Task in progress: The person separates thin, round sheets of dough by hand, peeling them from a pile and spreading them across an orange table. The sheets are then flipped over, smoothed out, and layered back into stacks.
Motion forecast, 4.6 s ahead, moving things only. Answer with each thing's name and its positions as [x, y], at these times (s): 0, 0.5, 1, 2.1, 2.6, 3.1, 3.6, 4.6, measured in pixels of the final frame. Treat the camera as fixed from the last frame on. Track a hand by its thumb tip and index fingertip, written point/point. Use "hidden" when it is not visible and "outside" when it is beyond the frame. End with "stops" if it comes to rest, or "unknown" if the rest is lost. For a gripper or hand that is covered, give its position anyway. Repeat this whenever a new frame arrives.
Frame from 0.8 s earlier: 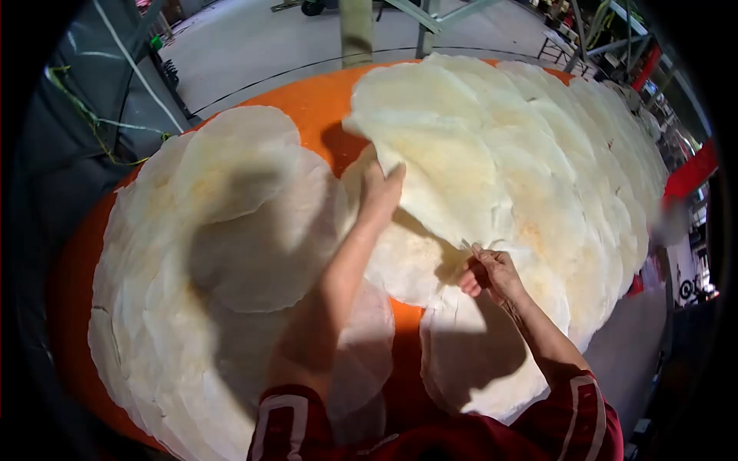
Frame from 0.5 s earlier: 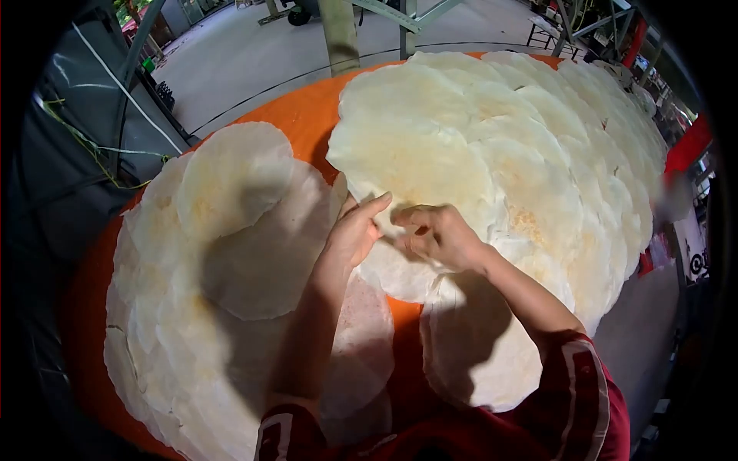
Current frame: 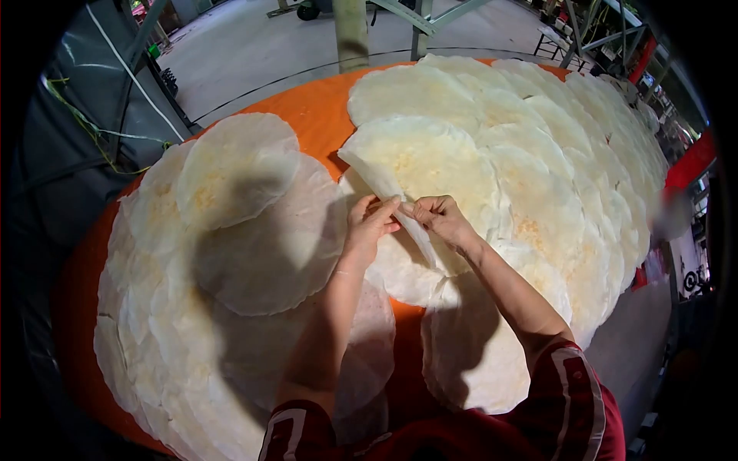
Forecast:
thin round dough sheet: [429, 184] [465, 178] [457, 45] hidden hidden hidden hidden hidden
thin round dough sheet: [398, 248] [369, 204] [329, 218] hidden hidden hidden hidden hidden
thin round dough sheet: [492, 334] [492, 334] [492, 334] [537, 354] [587, 334] [626, 290] [563, 273] hidden
thin round dough sheet: hidden hidden hidden hidden [485, 353] [452, 386] [398, 396] hidden
left hand: [395, 200]/[390, 197] [319, 194]/[324, 190] [248, 214]/[241, 208] [457, 379]/[463, 372] [422, 380]/[429, 385] [358, 453]/[364, 453] [434, 426]/[414, 416] [554, 280]/[542, 260]
right hand: [407, 209]/[413, 224] [510, 168]/[516, 171] [407, 55]/[405, 52] [479, 391]/[484, 358] [620, 303]/[614, 298] [606, 318]/[593, 312] [511, 236]/[507, 237] [577, 310]/[572, 275]

